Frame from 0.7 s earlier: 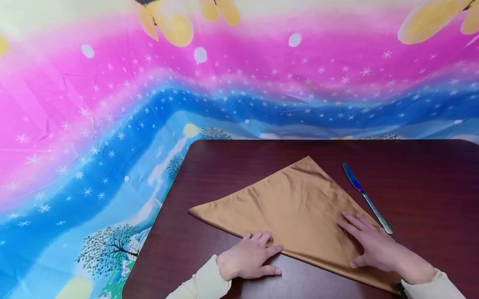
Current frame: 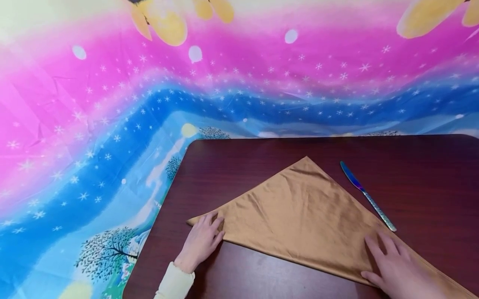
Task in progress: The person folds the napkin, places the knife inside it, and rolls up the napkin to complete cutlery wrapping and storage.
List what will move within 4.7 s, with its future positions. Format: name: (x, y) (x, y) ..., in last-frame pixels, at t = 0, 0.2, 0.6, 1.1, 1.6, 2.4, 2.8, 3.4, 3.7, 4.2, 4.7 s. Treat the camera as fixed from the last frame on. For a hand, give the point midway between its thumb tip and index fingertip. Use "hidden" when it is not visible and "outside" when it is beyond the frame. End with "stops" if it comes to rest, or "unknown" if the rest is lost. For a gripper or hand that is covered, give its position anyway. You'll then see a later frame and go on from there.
left hand: (226, 226) (225, 226) (226, 227) (228, 227) (223, 224) (212, 226) (205, 226) (201, 225) (202, 225) (205, 224) (216, 230)
right hand: (368, 256) (381, 263) (390, 262) (391, 256) (391, 256) (397, 255) unknown

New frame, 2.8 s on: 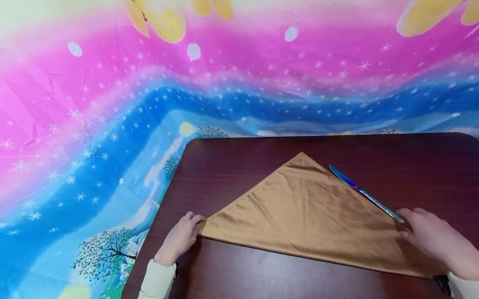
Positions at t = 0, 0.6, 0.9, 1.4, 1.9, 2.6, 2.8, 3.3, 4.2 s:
iridescent table knife: (365, 194) (363, 193) (362, 192) (366, 189) (368, 189) (373, 189) (374, 189) (369, 187) (347, 189)
left hand: (204, 226) (201, 225) (201, 225) (204, 223) (216, 229) (217, 231) (218, 231) stops

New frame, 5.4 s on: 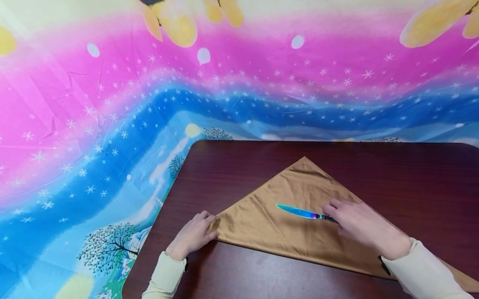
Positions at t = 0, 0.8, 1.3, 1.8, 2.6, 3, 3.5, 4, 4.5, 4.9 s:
iridescent table knife: (320, 217) (312, 235) (309, 247) (309, 247) (309, 251) stops
left hand: (221, 227) (220, 227) (221, 227) (221, 228) (221, 227) (221, 228) (222, 227) (229, 231) stops
right hand: (340, 222) (332, 238) (328, 249) (328, 249) (327, 251) (329, 252) (336, 254) (356, 252) (369, 255) (369, 254)

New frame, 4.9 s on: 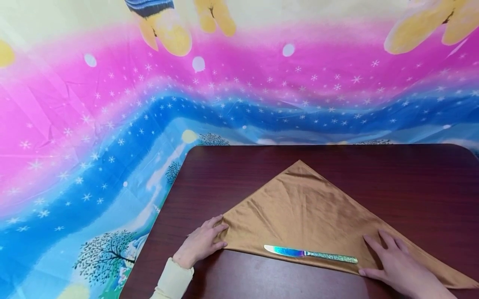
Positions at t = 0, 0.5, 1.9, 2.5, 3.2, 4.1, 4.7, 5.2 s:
gold satin napkin: (305, 220) (303, 212) (302, 204) stops
iridescent table knife: (309, 254) (308, 244) (315, 238) stops
left hand: (229, 236) (229, 228) (199, 224) (200, 228) (206, 219) (213, 217) (223, 209) (236, 205)
right hand: (365, 254) (361, 243) (388, 236) stops

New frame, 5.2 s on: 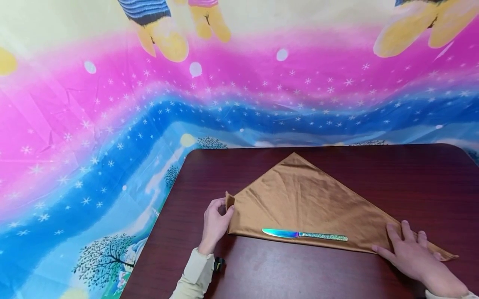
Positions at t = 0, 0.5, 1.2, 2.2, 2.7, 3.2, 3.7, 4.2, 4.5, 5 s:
gold satin napkin: (302, 205) (304, 205) (306, 206) (311, 206) stops
left hand: (234, 207) (245, 204) (263, 201) (293, 202) (301, 208) (309, 215) (315, 225) (317, 233) (315, 238) (305, 244)

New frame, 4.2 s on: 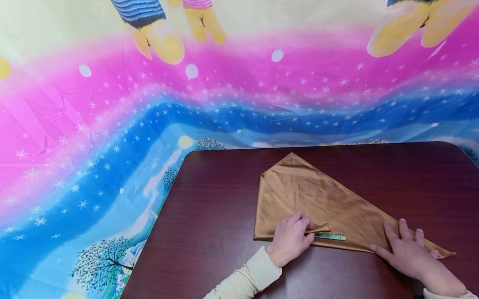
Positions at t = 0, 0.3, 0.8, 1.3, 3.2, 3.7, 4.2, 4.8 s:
left hand: (315, 232) (313, 238) (302, 244) (291, 238) (267, 224) unknown

